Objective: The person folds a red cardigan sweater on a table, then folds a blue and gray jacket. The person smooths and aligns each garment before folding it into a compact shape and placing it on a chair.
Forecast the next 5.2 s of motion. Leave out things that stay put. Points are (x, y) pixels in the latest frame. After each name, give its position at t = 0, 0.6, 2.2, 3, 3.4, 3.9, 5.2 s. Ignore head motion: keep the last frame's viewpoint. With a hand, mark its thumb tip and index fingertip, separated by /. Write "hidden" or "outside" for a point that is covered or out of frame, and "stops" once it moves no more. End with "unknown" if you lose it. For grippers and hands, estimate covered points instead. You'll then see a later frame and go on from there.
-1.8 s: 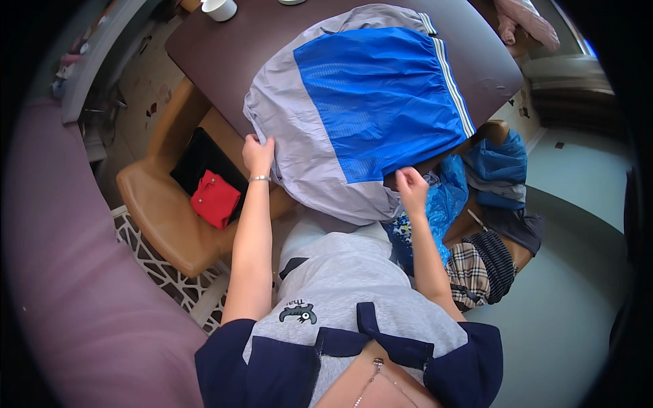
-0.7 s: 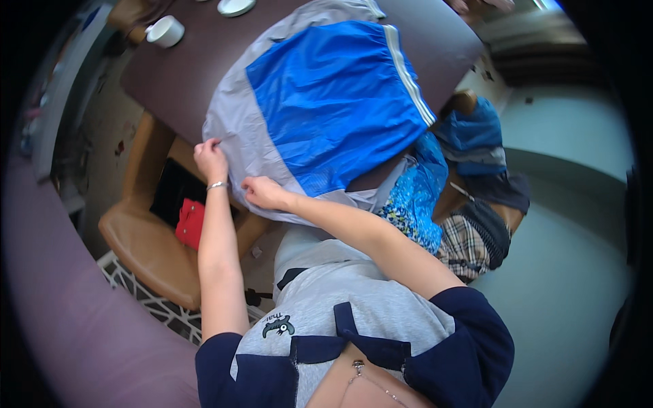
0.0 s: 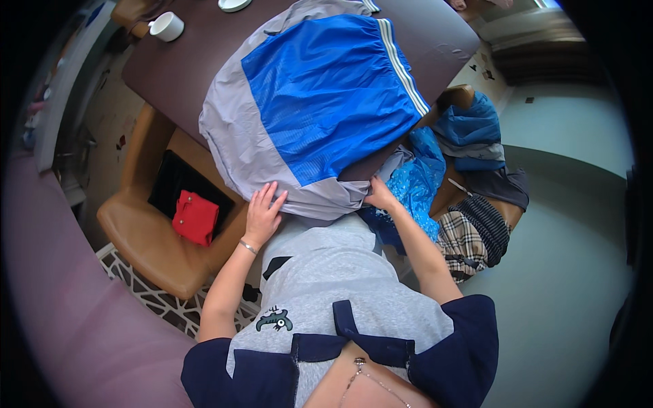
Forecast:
blue and gray jacket: (308, 112) (314, 104) (319, 138) (340, 156) (350, 145) (349, 147) (336, 154)
left hand: (276, 213)/(285, 191) (233, 182)/(241, 164) (203, 158)/(196, 150) (382, 105)/(396, 90) (377, 73)/(375, 72) (364, 125)/(389, 99) (333, 82)/(337, 82)
right hand: (361, 197)/(364, 172) (383, 153)/(385, 128) (335, 143)/(338, 138) (398, 112)/(396, 108) (378, 104)/(391, 90) (375, 121)/(382, 114) (381, 103)/(386, 98)

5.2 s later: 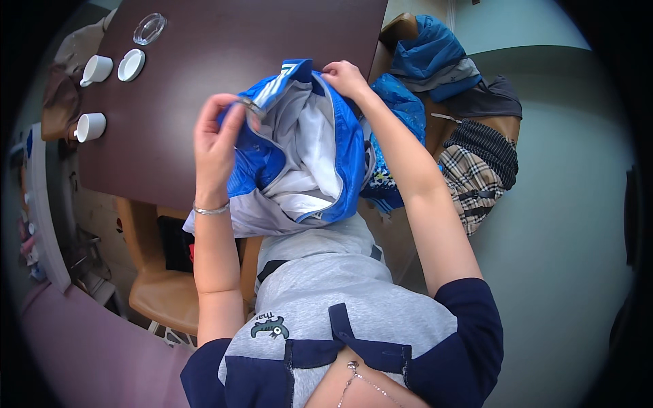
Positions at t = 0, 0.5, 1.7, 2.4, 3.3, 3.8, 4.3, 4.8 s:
blue and gray jacket: (296, 158) (294, 151) (301, 179) (302, 177) (267, 171) (251, 193) (287, 157) (297, 156)
left hand: (240, 107)/(244, 103) (229, 93)/(236, 90) (284, 132)/(291, 121) (294, 131)/(300, 124) (342, 145)/(340, 150) (303, 123)/(313, 130) (370, 65)/(364, 82) (282, 204)/(258, 212)
right hand: (320, 77)/(323, 69) (324, 80)/(323, 75) (325, 145)/(320, 139) (321, 133)/(318, 131) (342, 133)/(351, 137) (310, 103)/(323, 111) (384, 53)/(386, 56) (394, 53)/(395, 57)

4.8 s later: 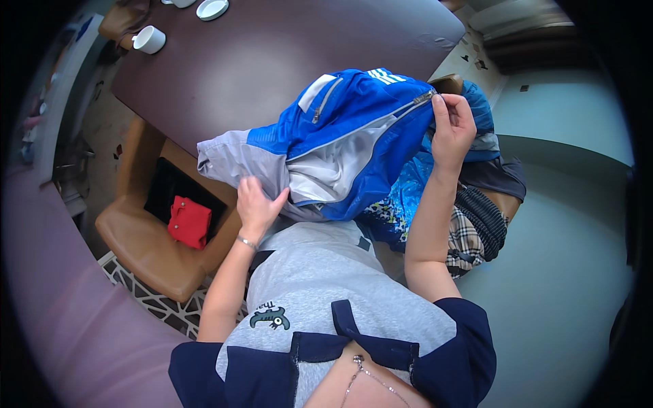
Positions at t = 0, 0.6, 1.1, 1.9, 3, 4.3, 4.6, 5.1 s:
blue and gray jacket: (321, 148) (335, 147) (343, 129) (324, 122) (350, 144) (288, 153) (258, 152) (450, 164)
left hand: (285, 190)/(260, 186) (223, 182)/(241, 173) (291, 73)/(300, 77) (389, 156)/(382, 162) (228, 176)/(233, 181) (240, 190)/(242, 183) (194, 194)/(192, 176) (464, 46)/(457, 19)
right hand: (436, 96)/(436, 100) (432, 119)/(433, 116) (419, 151)/(428, 145) (402, 156)/(409, 159) (560, 158)/(556, 152) (239, 108)/(224, 87) (290, 76)/(283, 67) (554, 259)/(557, 246)

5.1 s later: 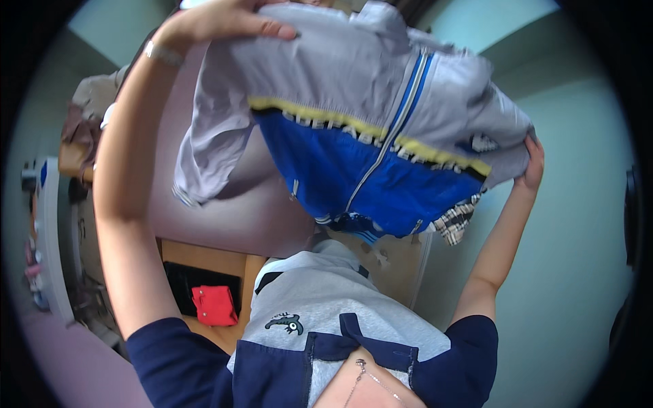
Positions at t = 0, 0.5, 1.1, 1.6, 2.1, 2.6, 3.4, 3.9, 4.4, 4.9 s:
blue and gray jacket: (367, 128) (424, 106) (420, 112) (421, 132) (400, 75) (254, 152) (242, 165) (240, 161) (238, 151) (246, 155)
left hand: (296, 38)/(290, 22) outside outside/(360, 9) (373, 48)/(377, 45) unknown
right hand: (525, 137)/(519, 124) (530, 154)/(524, 146) (531, 180)/(530, 172) (528, 181)/(526, 171) (469, 146)/(473, 119) (229, 243)/(214, 229) (333, 142)/(334, 144) (317, 160)/(307, 154) (290, 164)/(298, 168) (308, 166)/(311, 170)

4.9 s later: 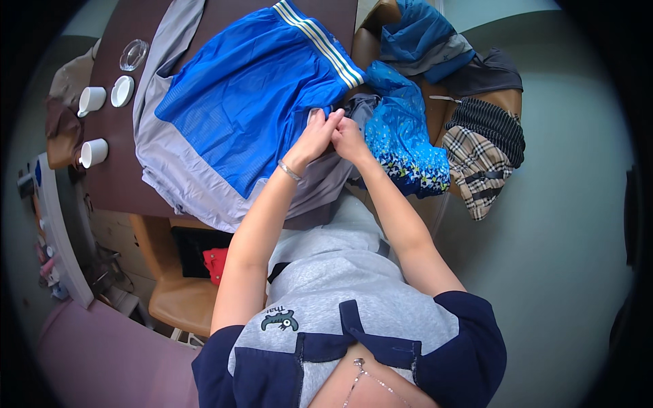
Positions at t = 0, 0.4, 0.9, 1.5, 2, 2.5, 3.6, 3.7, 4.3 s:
blue and gray jacket: (247, 112) (249, 113) (251, 118) (254, 116) (252, 117) (254, 120) (236, 137) (235, 137) (229, 145)
left hand: (340, 113)/(327, 113) (345, 120)/(327, 108) (356, 112)/(350, 117) (301, 168)/(294, 152) (257, 205)/(238, 186) (232, 229)/(230, 210) (206, 198)/(204, 200) (207, 197)/(205, 199) (221, 210)/(213, 207)
right hand: (324, 123)/(328, 126) (327, 129)/(332, 132) (332, 137)/(331, 142) (365, 79)/(364, 77) (370, 105)/(368, 103) (387, 145)/(381, 145) (174, 167)/(175, 164) (173, 165)/(175, 162) (179, 175)/(185, 169)

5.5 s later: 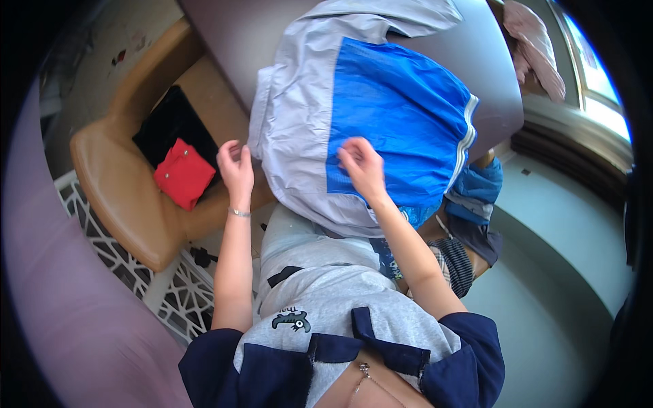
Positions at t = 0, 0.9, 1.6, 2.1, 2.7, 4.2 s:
blue and gray jacket: (362, 112) (381, 119) (367, 112) (386, 108) (379, 108) (390, 124)
left hand: (246, 146)/(241, 142) (260, 130)/(258, 142) (273, 106)/(248, 121) (278, 100)/(252, 116) (269, 108)/(249, 125) (299, 131)/(309, 120)
right hand: (341, 152)/(344, 149) (448, 168)/(445, 164) (367, 225)/(367, 210) (486, 88)/(473, 70) (442, 156)/(455, 140) (449, 156)/(450, 154)

